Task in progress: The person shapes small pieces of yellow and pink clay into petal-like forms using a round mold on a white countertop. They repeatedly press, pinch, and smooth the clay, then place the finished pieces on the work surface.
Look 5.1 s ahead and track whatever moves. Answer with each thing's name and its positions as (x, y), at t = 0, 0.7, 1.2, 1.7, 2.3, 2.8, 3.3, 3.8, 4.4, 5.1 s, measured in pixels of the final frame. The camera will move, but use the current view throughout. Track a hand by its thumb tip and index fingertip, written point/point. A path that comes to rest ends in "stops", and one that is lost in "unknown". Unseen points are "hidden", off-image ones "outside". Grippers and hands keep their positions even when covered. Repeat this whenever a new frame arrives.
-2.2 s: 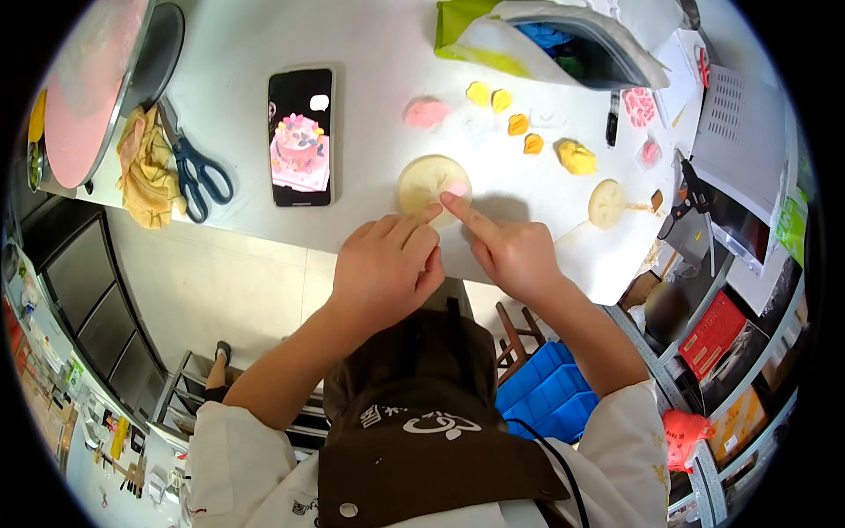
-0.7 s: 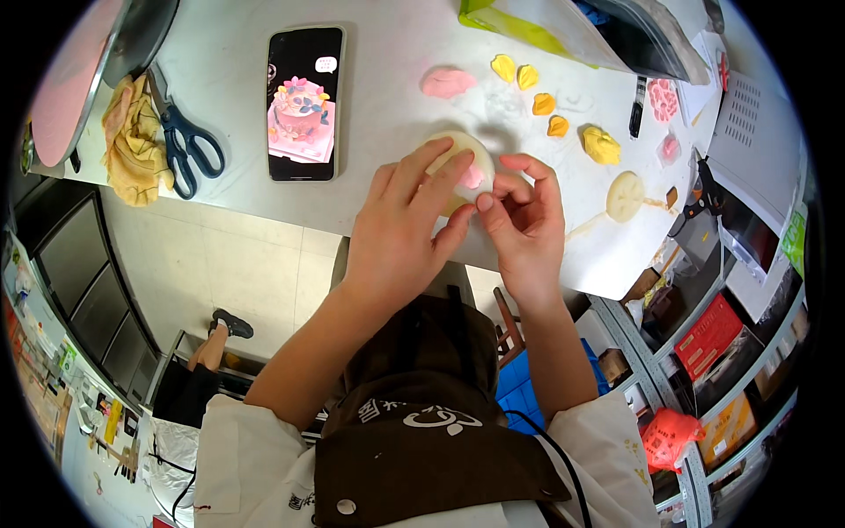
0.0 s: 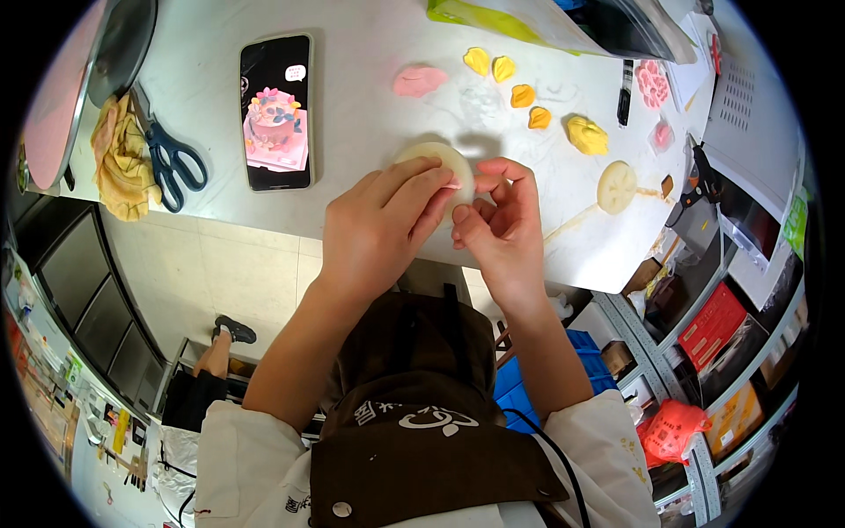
small pink clay petal: (452, 183) (435, 199) (441, 192) (450, 191) (462, 169) (449, 172) (439, 171) (449, 168) (450, 170) (452, 164)
left hand: (440, 194)/(439, 174) (427, 190)/(435, 183) (427, 196)/(431, 175) (436, 201)/(438, 170) (427, 196)/(434, 168) (430, 213)/(445, 194) (432, 249)/(430, 246) (426, 235)/(427, 229) (430, 224)/(430, 207) (451, 174)/(458, 141)
right hand: (455, 211)/(480, 163) (464, 210)/(465, 165) (449, 198)/(454, 191) (465, 188)/(465, 181) (468, 179)/(471, 169) (471, 186)/(467, 176) (483, 204)/(453, 168) (483, 212)/(463, 167) (490, 208)/(457, 161) (462, 156)/(479, 158)

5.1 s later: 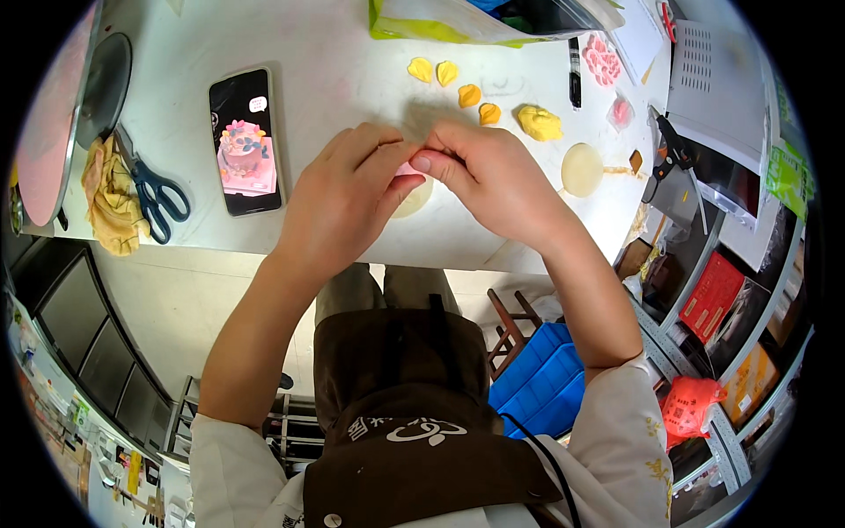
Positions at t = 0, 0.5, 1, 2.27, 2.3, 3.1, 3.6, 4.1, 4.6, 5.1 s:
small pink clay petal: (408, 169) (479, 136) (431, 184) (409, 178) (410, 177) (413, 180) (419, 179) (421, 181) (415, 179) (410, 176)
lump of pink clay: (369, 98) (369, 98) (369, 98) (396, 110) (395, 108) (386, 108) stops
left hand: (409, 179)/(410, 147) (424, 124)/(430, 107) (406, 184)/(415, 155) (366, 139)/(379, 101) (366, 139)/(380, 98) (404, 246)/(402, 230) (392, 249)/(393, 233) (398, 246)/(396, 232) (403, 223)/(402, 175) (417, 214)/(401, 155)
right hand: (416, 160)/(434, 161) (480, 136)/(476, 143) (437, 177)/(430, 173) (420, 181)/(423, 171) (420, 182)/(423, 172) (448, 219)/(419, 170) (463, 231)/(431, 171) (459, 229)/(429, 167) (459, 212)/(418, 161) (471, 210)/(419, 166)

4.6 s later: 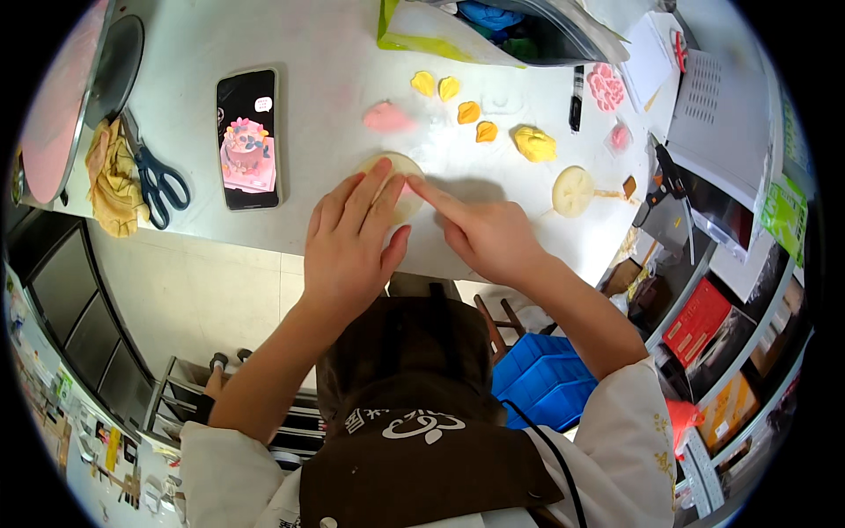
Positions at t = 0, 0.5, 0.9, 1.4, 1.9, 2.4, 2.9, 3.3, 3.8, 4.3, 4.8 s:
left hand: (395, 229)/(398, 183) (410, 220)/(399, 163) (406, 232)/(404, 176) (400, 218)/(382, 154) (407, 208)/(396, 158) (389, 228)/(399, 195) (413, 243)/(415, 207) (384, 243)/(384, 237) (403, 242)/(398, 244) (409, 244)/(402, 246) (416, 245)/(408, 236)
right hand: (450, 222)/(414, 171) (462, 221)/(416, 175) (459, 226)/(415, 177) (432, 208)/(406, 158) (425, 197)/(406, 155) (434, 208)/(408, 179) (443, 195)/(420, 173) (425, 196)/(416, 171) (421, 188)/(427, 178) (425, 182)/(433, 173) (432, 181)/(440, 173)

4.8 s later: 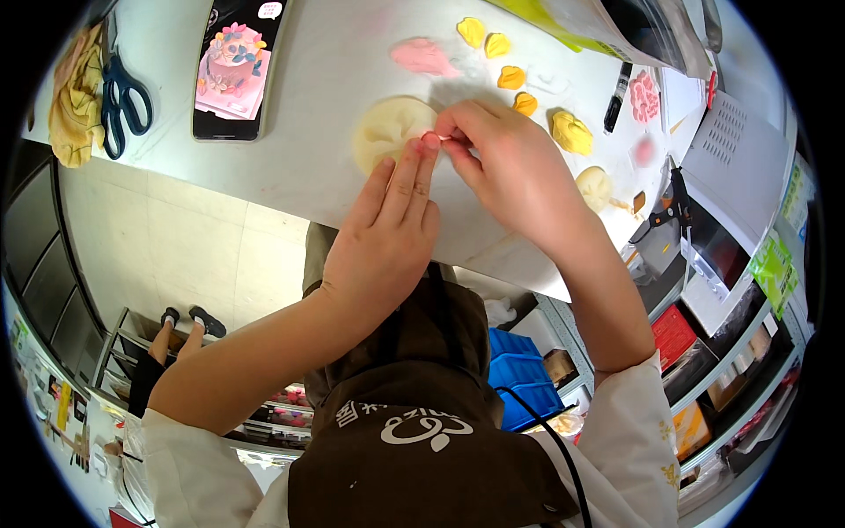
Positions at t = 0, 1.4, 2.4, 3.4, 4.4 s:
left hand: (412, 218)/(405, 207) (384, 213)/(383, 211) (390, 241)/(391, 238) (401, 192)/(404, 114) (404, 208)/(426, 141)
right hand: (448, 146)/(460, 139) (470, 126)/(460, 91) (426, 198)/(417, 150) (429, 204)/(417, 147) (445, 195)/(452, 130)

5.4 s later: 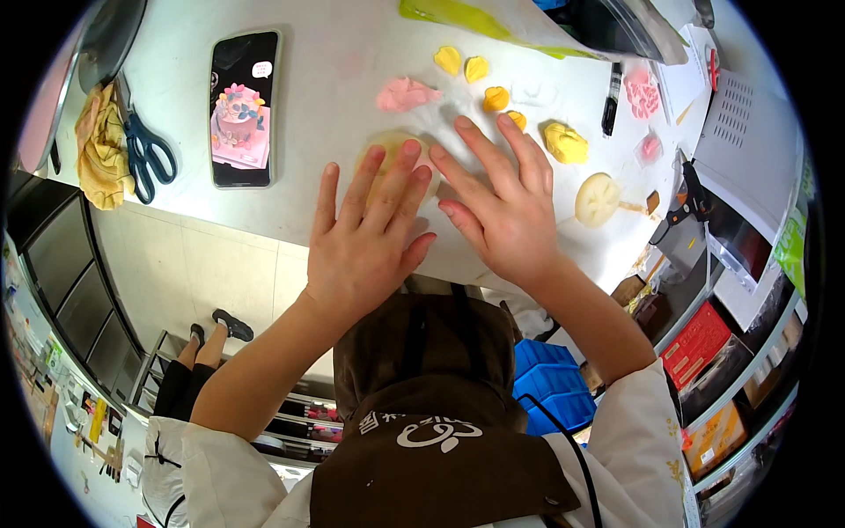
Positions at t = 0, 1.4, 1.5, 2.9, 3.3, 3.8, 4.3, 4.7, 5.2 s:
round cream silicone flower mold: (395, 169) (397, 191) (394, 195) (405, 189) (403, 189) (420, 200) (426, 199) (424, 189) (424, 189)
small pink clay petal: hidden (407, 192) (400, 193) (389, 187) (390, 203) (400, 195) (380, 172) (416, 201) (422, 223)
left hand: (419, 232)/(428, 167) (390, 218)/(398, 161) (392, 224)/(393, 158) (406, 208)/(378, 166) (401, 220)/(376, 191) (391, 212)/(379, 173) (351, 169)/(377, 166) (405, 214)/(407, 189) (426, 237)/(414, 216)
right hand: (444, 205)/(438, 155) (410, 220)/(399, 189) (414, 222)/(400, 190) (416, 214)/(412, 174) (404, 224)/(402, 182) (413, 229)/(424, 181) (456, 217)/(459, 175) (445, 215)/(445, 180) (441, 228)/(443, 203)

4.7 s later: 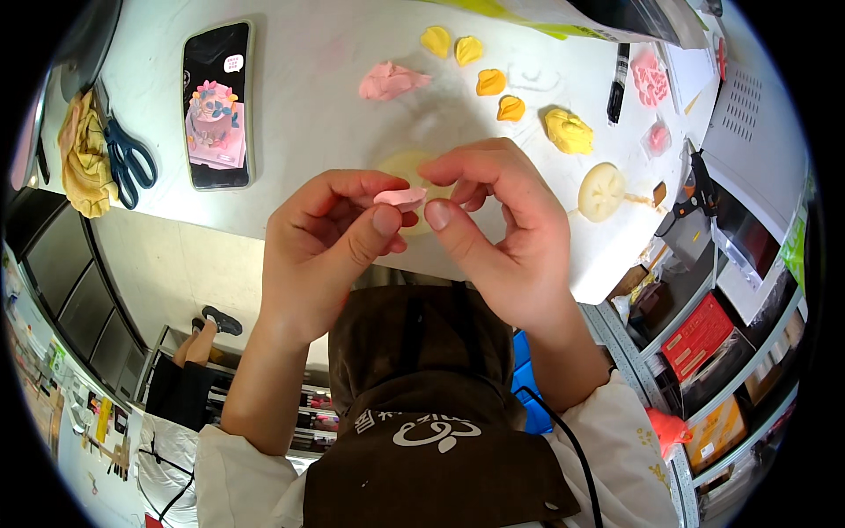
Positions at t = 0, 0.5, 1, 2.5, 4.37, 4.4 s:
small pink clay petal: (400, 198) (406, 224) (406, 224) (436, 102) stops
lump of pink clay: (392, 81) (392, 81) (392, 81) (400, 99) (397, 234) (397, 232)
left hand: (388, 213)/(392, 183) (412, 238)/(400, 213) (409, 230)/(394, 227) (390, 129)/(397, 83) (408, 219)/(404, 224) (408, 219)/(402, 228)
right hand: (434, 212)/(432, 174) (429, 227)/(429, 201) (433, 237)/(429, 216) (457, 168)/(459, 155) (412, 246)/(402, 209) (414, 246)/(406, 214)

